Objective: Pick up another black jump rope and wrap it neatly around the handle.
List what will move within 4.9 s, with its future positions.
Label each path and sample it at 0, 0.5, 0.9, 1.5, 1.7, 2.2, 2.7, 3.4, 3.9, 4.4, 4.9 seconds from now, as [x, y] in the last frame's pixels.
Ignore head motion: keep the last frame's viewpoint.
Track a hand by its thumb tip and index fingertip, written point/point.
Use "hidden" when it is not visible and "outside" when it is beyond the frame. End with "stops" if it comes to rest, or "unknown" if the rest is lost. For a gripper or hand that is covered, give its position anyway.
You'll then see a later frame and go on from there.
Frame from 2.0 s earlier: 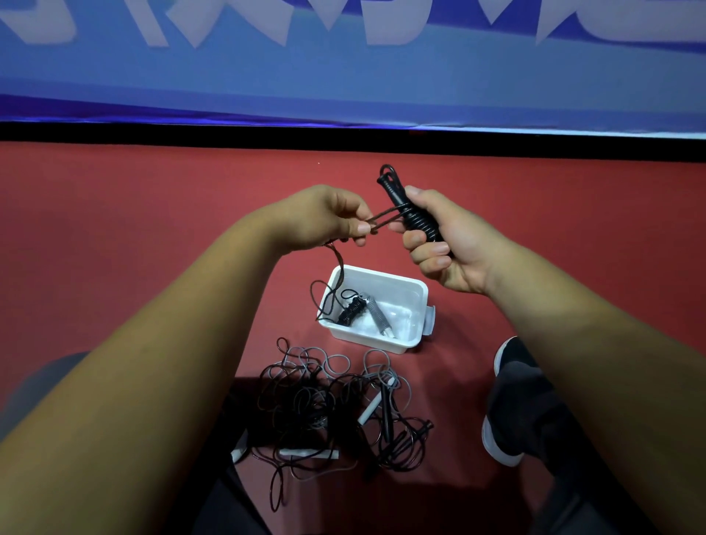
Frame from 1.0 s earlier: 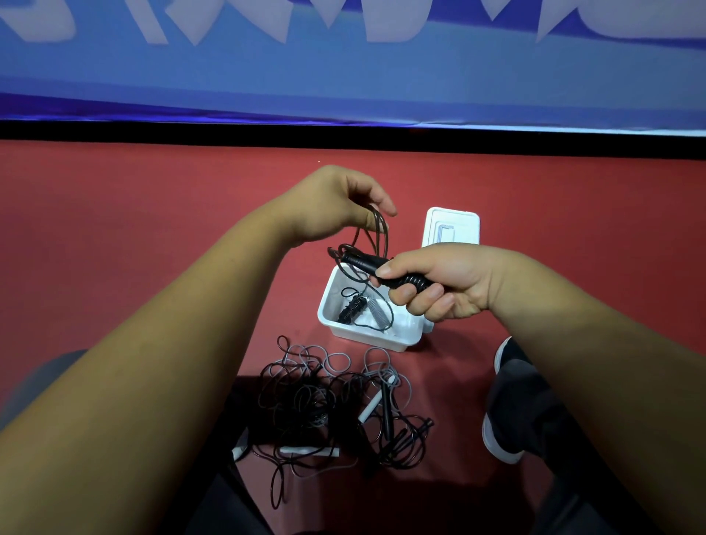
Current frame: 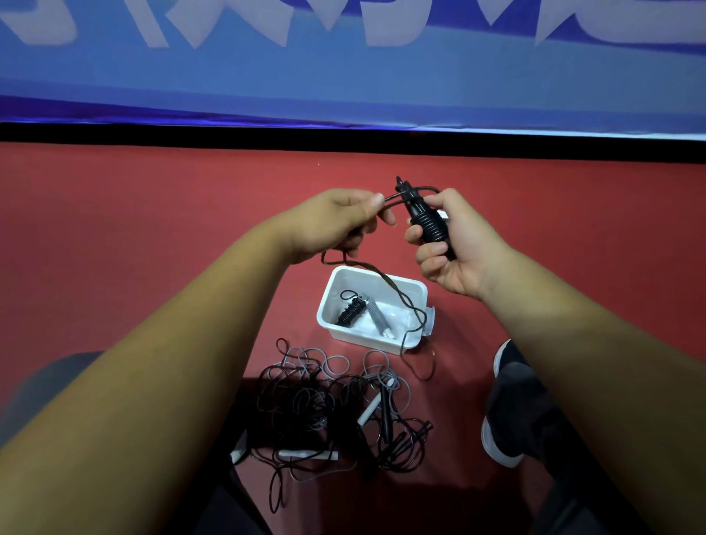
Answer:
black jump rope: [427, 221] [428, 218] [430, 218] [408, 224] [405, 248] [403, 282] [413, 269] [420, 234] [426, 226] [435, 215] [446, 220]
left hand: [382, 200]/[389, 226] [369, 209]/[385, 220] [362, 238]/[374, 240] [362, 235]/[364, 242] [363, 235]/[370, 238] [367, 235]/[383, 235] [364, 238]/[389, 227] [381, 226]/[381, 240] [371, 231]/[386, 227] [361, 195]/[364, 204] [373, 230]/[378, 236]
right hand: [422, 201]/[417, 219] [430, 188]/[417, 220] [427, 177]/[418, 212] [397, 202]/[388, 235] [387, 227]/[357, 255] [379, 273]/[369, 287] [390, 248]/[395, 271] [411, 199]/[396, 227] [415, 183]/[402, 223] [422, 186]/[414, 211] [431, 190]/[428, 213]

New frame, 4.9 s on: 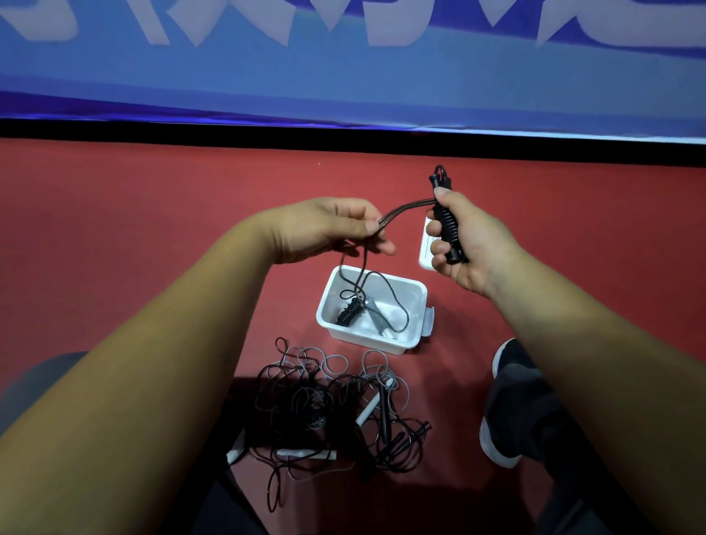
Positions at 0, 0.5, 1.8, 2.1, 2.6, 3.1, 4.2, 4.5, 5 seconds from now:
black jump rope: [448, 221] [434, 226] [420, 249] [429, 237] [430, 231] [430, 229] [415, 242] [409, 265] [410, 289]
left hand: [375, 229]/[379, 236] [356, 248]/[368, 245] [373, 253]/[368, 244] [385, 226]/[388, 239] [382, 212]/[390, 218] [380, 212]/[388, 218] [368, 247]/[377, 246] [368, 248]/[382, 240] [374, 239]/[390, 231]
right hand: [433, 190]/[429, 213] [414, 201]/[414, 227] [395, 233]/[406, 244] [422, 194]/[412, 230] [422, 195]/[408, 227] [417, 200]/[410, 222] [395, 211]/[380, 243] [385, 241]/[358, 275] [377, 276]/[380, 287]

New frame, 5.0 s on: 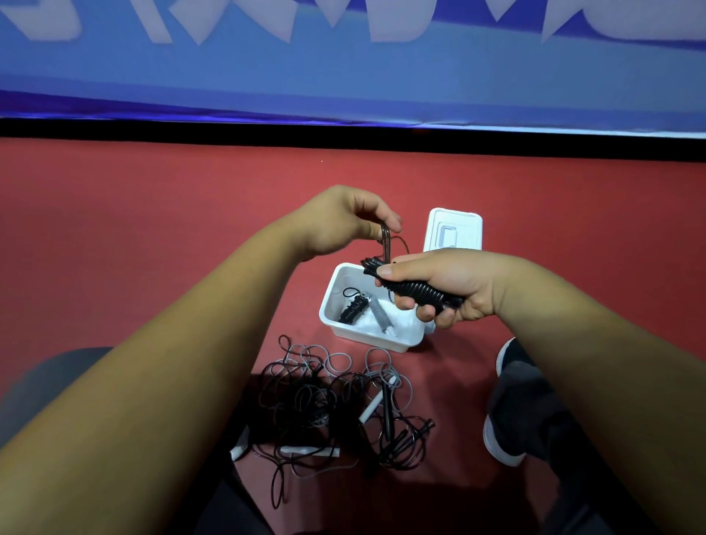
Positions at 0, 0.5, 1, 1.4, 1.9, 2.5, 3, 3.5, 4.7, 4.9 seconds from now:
black jump rope: [413, 287] [424, 263] [428, 242] [426, 242] [431, 237] [408, 280] [405, 300] [417, 272] [427, 243] [421, 246]
left hand: [377, 236]/[393, 228] [366, 234]/[392, 222] [390, 235]/[386, 241] [386, 248]/[377, 243] [368, 255]/[372, 247] [364, 260]/[378, 260] [385, 248]/[397, 239] [372, 228]/[392, 222] [386, 236]/[393, 236] [379, 252]/[371, 253]
right hand: [379, 273]/[382, 284] [406, 224]/[403, 255] [418, 197]/[400, 234] [411, 204]/[397, 246] [416, 198]/[409, 238] [380, 251]/[346, 287] [369, 279]/[360, 302] [384, 248]/[396, 262] [427, 218]/[409, 231] [420, 212]/[403, 232]

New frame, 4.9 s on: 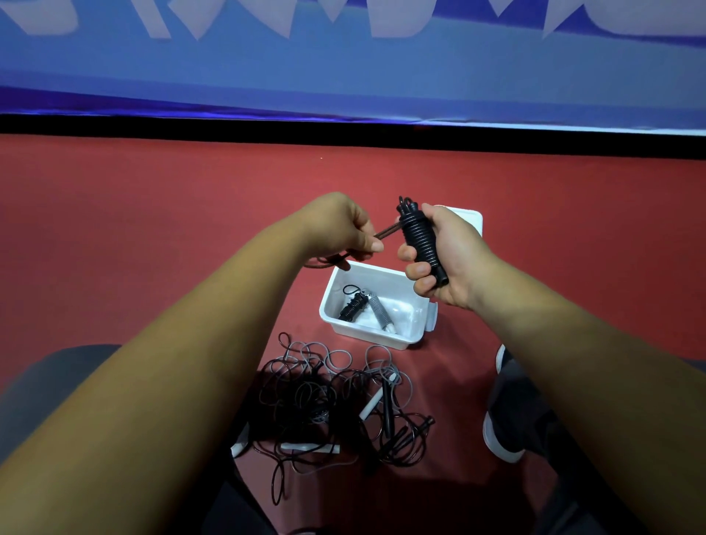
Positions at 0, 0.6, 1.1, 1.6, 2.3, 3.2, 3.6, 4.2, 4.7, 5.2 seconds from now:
black jump rope: [421, 243] [419, 243] [416, 260] [414, 287] [423, 254] [437, 232] [428, 239] [411, 289] [411, 292] [418, 270]
left hand: [380, 248]/[372, 249] [375, 254]/[371, 257] [368, 254]/[382, 253] [375, 251]/[387, 243] [388, 235]/[378, 232] [391, 222]/[409, 226] [378, 249]/[367, 257] [366, 253]/[377, 252] [372, 230]/[393, 225] [379, 237]/[386, 219]
right hand: [421, 208]/[404, 229] [408, 206]/[397, 242] [393, 228]/[357, 257] [378, 265]/[371, 290] [407, 204]/[403, 243] [431, 173]/[407, 224] [411, 195]/[405, 235] [373, 261]/[345, 290] [371, 265]/[377, 289] [386, 235]/[387, 249]

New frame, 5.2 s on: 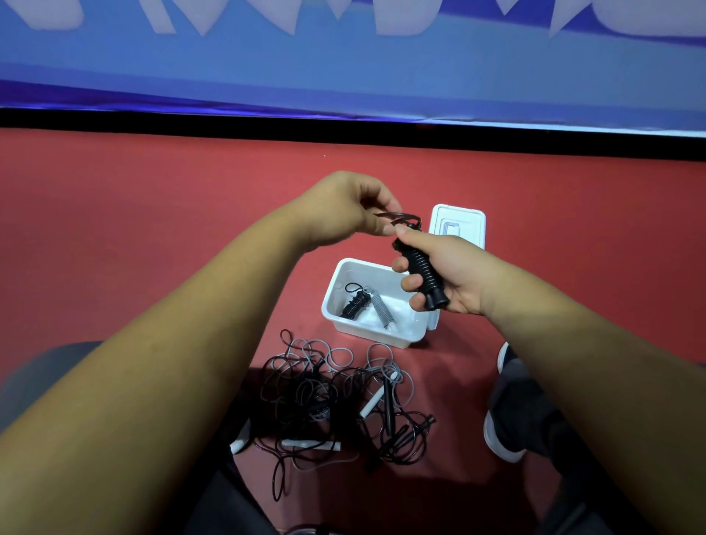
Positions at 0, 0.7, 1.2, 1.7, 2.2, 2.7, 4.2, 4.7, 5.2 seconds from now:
black jump rope: [422, 268] [425, 259] [419, 258] [423, 256] [423, 257] [428, 257] [431, 257] [437, 269] [436, 263]
left hand: [384, 235]/[392, 217] [400, 223]/[401, 211] [391, 222]/[388, 210] [389, 224]/[403, 213] [390, 226]/[394, 220] [396, 226]/[394, 225] [397, 225]/[407, 221] [392, 241]/[394, 247] [395, 232]/[391, 231]
right hand: [391, 233]/[392, 247] [421, 215]/[404, 240] [408, 218]/[397, 236] [420, 215]/[395, 239] [418, 218]/[395, 237] [417, 215]/[401, 236] [422, 220]/[401, 242] [419, 239]/[404, 264] [414, 229]/[400, 255]

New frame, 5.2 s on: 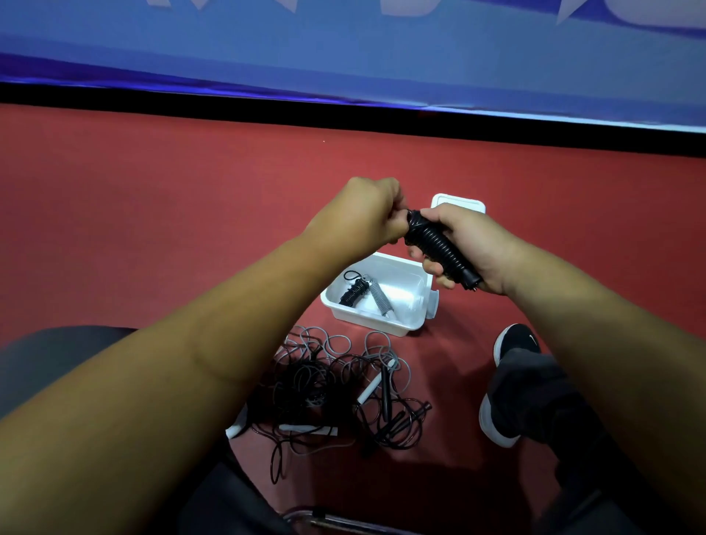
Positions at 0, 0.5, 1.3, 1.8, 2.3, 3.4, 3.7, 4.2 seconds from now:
black jump rope: [442, 249] [438, 259] [431, 252] [430, 235] [430, 240] [394, 251] [389, 282] [375, 298]
left hand: [402, 216]/[397, 216] [396, 226]/[401, 221] [391, 213]/[386, 209] [383, 168]/[383, 179] [389, 170]/[387, 181] [347, 197]/[355, 207] [329, 247]/[336, 255] [330, 269]/[338, 277]
right hand: [420, 214]/[406, 240] [406, 226]/[400, 246] [407, 218]/[396, 241] [410, 194]/[394, 218] [414, 198]/[384, 233] [389, 240]/[388, 242] [386, 274]/[386, 279] [392, 289]/[384, 293]

